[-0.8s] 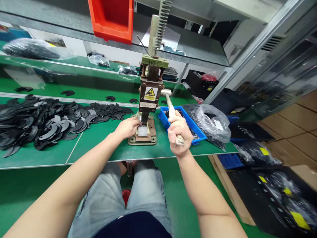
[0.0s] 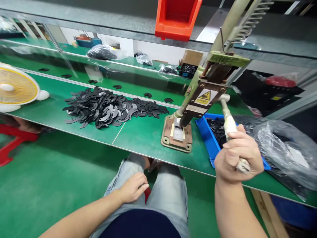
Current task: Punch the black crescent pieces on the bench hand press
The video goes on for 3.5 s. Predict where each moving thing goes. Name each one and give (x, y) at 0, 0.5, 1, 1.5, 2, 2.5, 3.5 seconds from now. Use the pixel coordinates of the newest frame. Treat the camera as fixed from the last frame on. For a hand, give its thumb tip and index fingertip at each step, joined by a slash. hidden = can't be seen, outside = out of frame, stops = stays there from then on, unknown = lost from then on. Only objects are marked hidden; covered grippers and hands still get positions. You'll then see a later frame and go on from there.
bunch of black crescent pieces: (145, 108) (145, 108) (149, 109) (150, 110) (152, 125) (165, 126) (165, 126)
left hand: (147, 186)/(147, 189) (124, 194)/(130, 192) (151, 107)/(149, 103) (160, 110)/(154, 106) (157, 126)/(155, 119) (169, 115)/(169, 110) (151, 118)/(152, 113)
right hand: (230, 148)/(228, 157) (230, 149)/(227, 156) (233, 152)/(229, 158) (237, 152)/(230, 157) (234, 152)/(230, 156) stops

